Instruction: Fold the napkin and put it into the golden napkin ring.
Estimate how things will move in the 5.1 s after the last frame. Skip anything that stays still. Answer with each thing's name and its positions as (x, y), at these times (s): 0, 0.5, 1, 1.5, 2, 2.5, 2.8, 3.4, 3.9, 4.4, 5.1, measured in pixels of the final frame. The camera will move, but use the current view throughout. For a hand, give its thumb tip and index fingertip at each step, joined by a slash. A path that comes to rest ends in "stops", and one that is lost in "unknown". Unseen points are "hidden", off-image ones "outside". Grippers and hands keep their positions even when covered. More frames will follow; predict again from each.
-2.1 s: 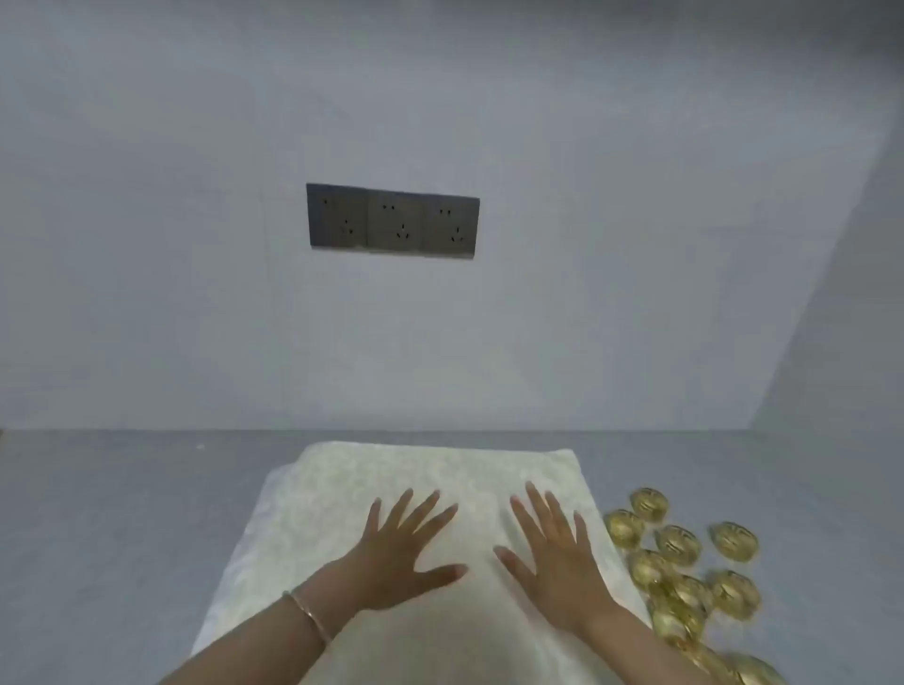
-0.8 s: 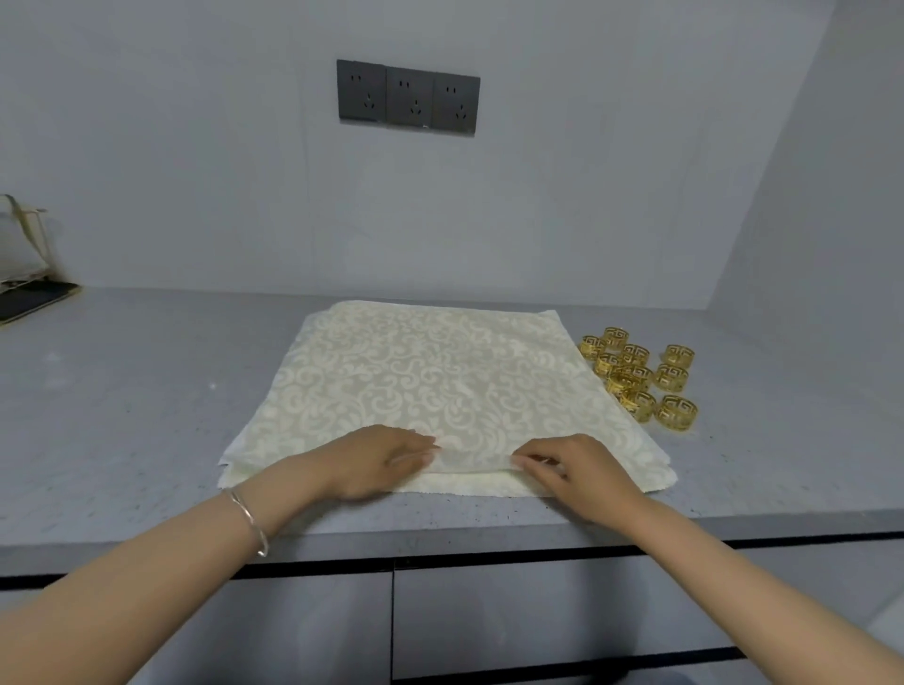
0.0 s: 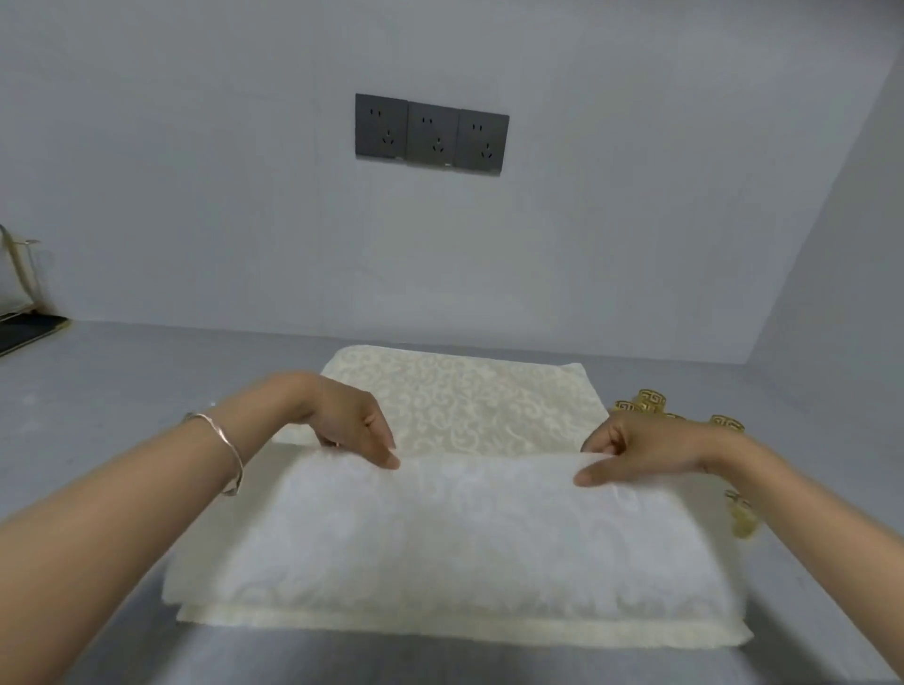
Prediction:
cream patterned cloth napkin: (459, 494) (448, 478) (448, 467) (453, 447) (453, 447) (453, 447) (453, 447) (454, 454) (448, 476) (440, 471) (453, 470)
left hand: (401, 465)/(379, 472) (361, 399)/(351, 399) (351, 381)/(351, 388) (414, 409)/(420, 396) (443, 456)/(441, 425) (369, 455)/(345, 420) (408, 506)/(409, 445) (413, 503)/(437, 476) (353, 439)/(341, 417) (357, 440)/(341, 409) (357, 447)/(365, 423)
right hand: (574, 479)/(610, 488) (544, 414)/(560, 420) (542, 403)/(549, 408) (494, 407)/(500, 389) (466, 454)/(464, 426) (567, 467)/(575, 441) (548, 503)/(539, 457) (596, 521)/(566, 484) (434, 436)/(438, 415) (386, 409)/(408, 396) (438, 464)/(423, 457)

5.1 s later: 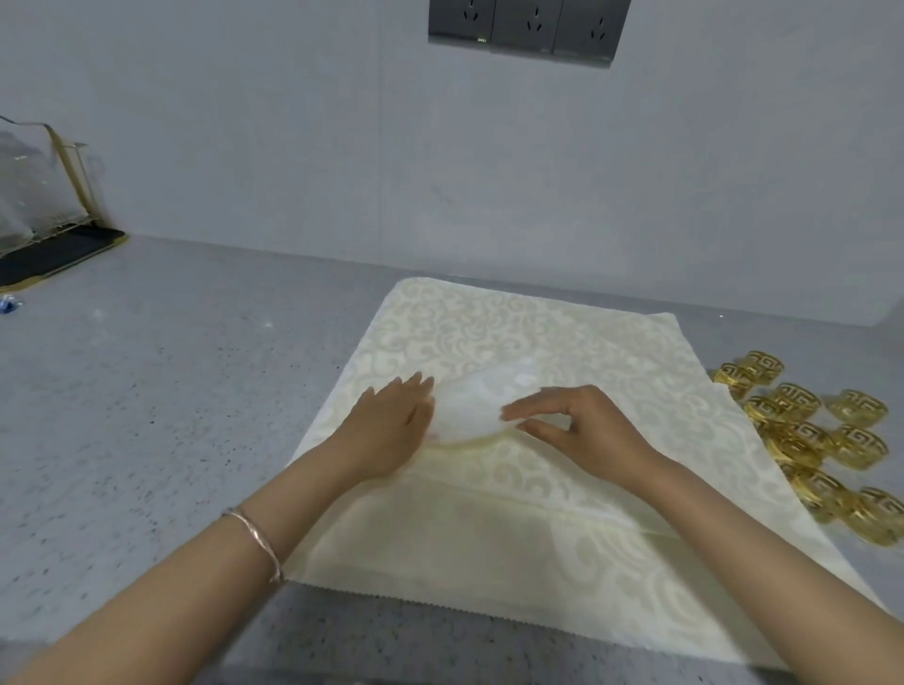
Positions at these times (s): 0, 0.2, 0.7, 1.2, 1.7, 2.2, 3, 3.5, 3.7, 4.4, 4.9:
cream patterned cloth napkin: (530, 431) (536, 435) (546, 433) (550, 438) (550, 438) (550, 438) (559, 442) (557, 442) (566, 440) (576, 450) (573, 458)
left hand: (426, 398)/(432, 370) (436, 427)/(443, 389) (454, 425)/(451, 385) (462, 424)/(446, 379) (463, 423)/(447, 379) (570, 439)/(544, 389) (557, 428)/(545, 387) (568, 431)/(548, 386) (565, 430)/(548, 386) (547, 426)/(546, 393) (553, 428)/(554, 384)
right hand: (518, 426)/(501, 417) (556, 455)/(528, 443) (571, 477)/(531, 470) (482, 416)/(473, 383) (553, 378)/(554, 354) (631, 393)/(656, 366) (676, 417)/(669, 408) (659, 402)/(683, 371) (698, 403)/(709, 369) (594, 482)/(579, 466) (587, 508)/(564, 495)

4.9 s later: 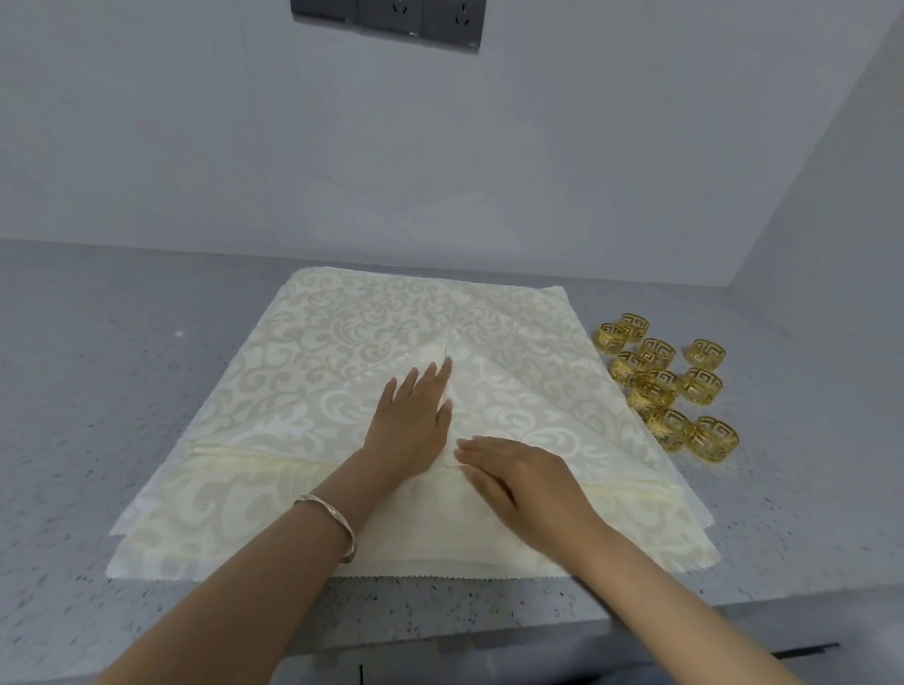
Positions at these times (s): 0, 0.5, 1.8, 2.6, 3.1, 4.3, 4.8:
cream patterned cloth napkin: (452, 421) (456, 415) (450, 414) (431, 392) (437, 392) (437, 413) (427, 440)
left hand: (444, 398)/(445, 357) (457, 407)/(452, 369) (462, 454)/(458, 452) (459, 428)/(443, 445) (460, 436)/(462, 375) (433, 377)/(444, 371) (360, 412)/(412, 410)
right hand: (467, 465)/(452, 457) (478, 384)/(474, 359) (570, 466)/(534, 438) (464, 337)/(471, 338) (467, 325)/(473, 318) (438, 482)/(422, 449) (527, 451)/(510, 443)

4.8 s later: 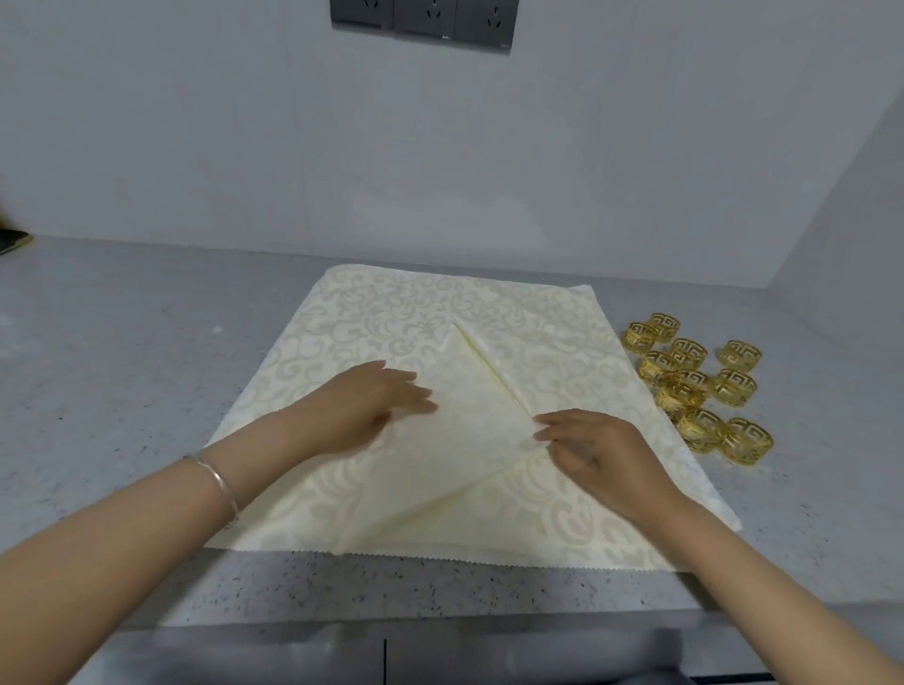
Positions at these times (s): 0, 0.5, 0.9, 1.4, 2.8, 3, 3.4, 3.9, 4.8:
cream patterned cloth napkin: (452, 431) (458, 417) (477, 387) (498, 400) (496, 395) (496, 395) (496, 395) (491, 395) (489, 391)
left hand: (388, 402)/(438, 402) (400, 424)/(423, 417) (432, 377)/(403, 389) (444, 351)/(440, 361) (491, 410)/(481, 370) (499, 414)/(504, 379) (478, 411)/(500, 377) (508, 423)/(498, 383) (468, 354)/(471, 338)
right hand: (551, 446)/(534, 437) (526, 452)/(527, 456) (537, 369)/(538, 349) (547, 384)/(551, 372) (503, 380)/(489, 355) (510, 366)/(502, 342) (535, 441)/(519, 410) (548, 387)/(567, 400) (520, 377)/(555, 387)

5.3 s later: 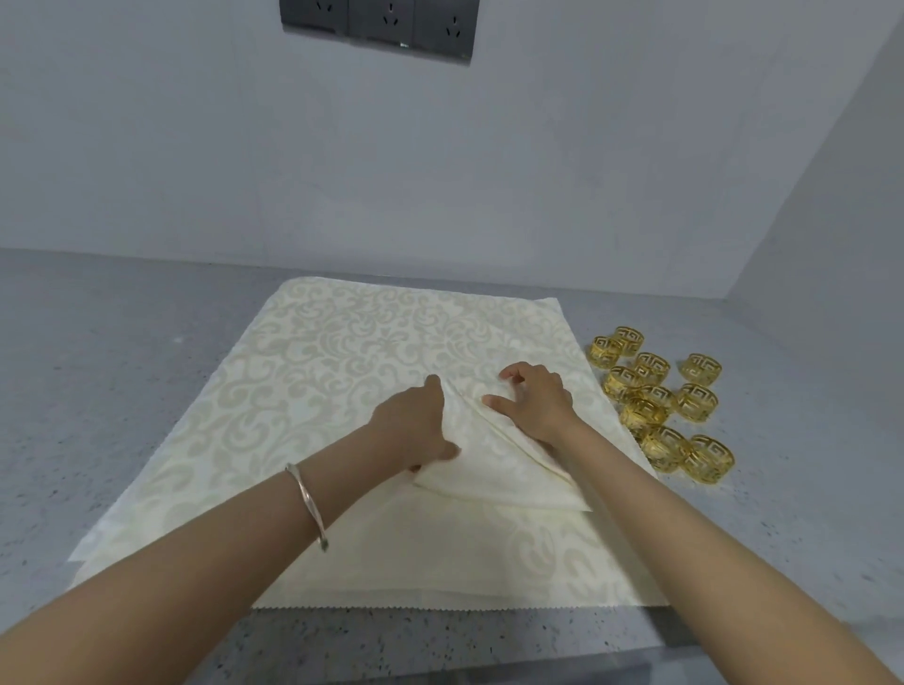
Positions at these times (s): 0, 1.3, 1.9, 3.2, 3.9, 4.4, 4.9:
cream patterned cloth napkin: (487, 455) (479, 463) (471, 454) (480, 441) (507, 380) (488, 445) (482, 453)
left hand: (460, 445)/(434, 388) (464, 470)/(483, 424) (428, 475)/(454, 447) (473, 430)/(493, 402) (462, 396)/(469, 329) (488, 488)/(498, 419) (480, 482)/(497, 424)
right hand: (482, 393)/(501, 374) (529, 513)/(518, 479) (502, 500)/(514, 488) (496, 467)/(489, 427) (526, 399)/(530, 409) (485, 442)/(499, 453) (509, 492)/(508, 480)

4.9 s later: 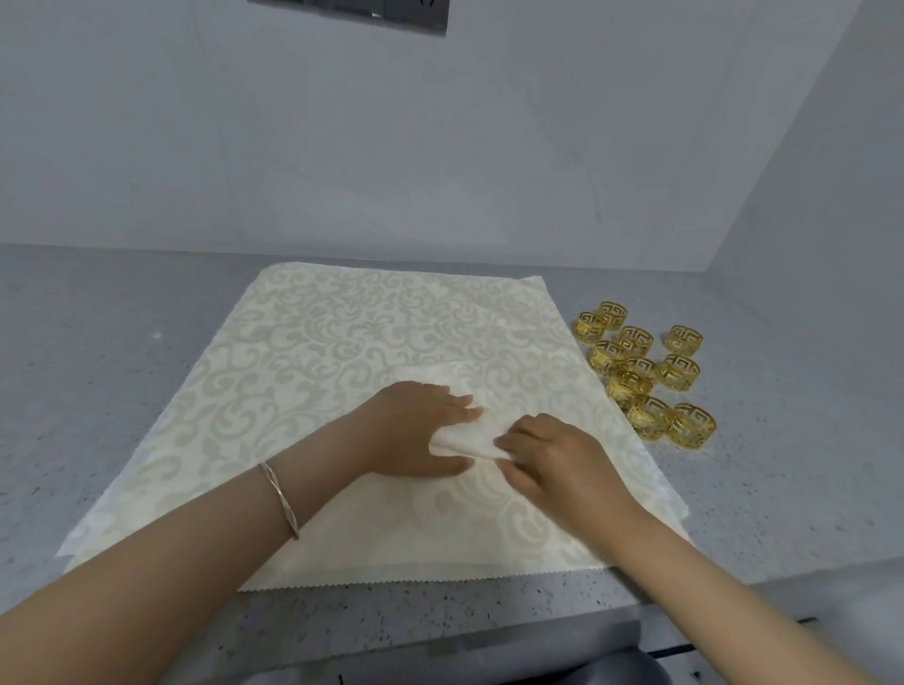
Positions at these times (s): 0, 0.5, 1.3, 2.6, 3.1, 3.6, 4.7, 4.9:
cream patterned cloth napkin: (473, 431) (476, 397) (483, 418) (577, 400) (538, 375) (491, 388) (485, 405) (483, 408)
golden napkin ring: (691, 425) (691, 425) (691, 425) (704, 416) (654, 380) (528, 403) (491, 404) (487, 406)
left hand: (472, 458)/(487, 401) (455, 380)/(410, 368) (486, 436)/(506, 391) (587, 406)/(583, 394) (556, 386)/(547, 380) (502, 391)/(493, 383) (494, 425)/(494, 388) (489, 428)/(489, 389)
right hand: (501, 466)/(499, 456) (510, 425)/(519, 418) (500, 417)/(534, 409) (673, 428)/(691, 396) (642, 397)/(640, 358) (528, 422)/(539, 372) (549, 419)/(552, 417) (545, 425)/(550, 422)

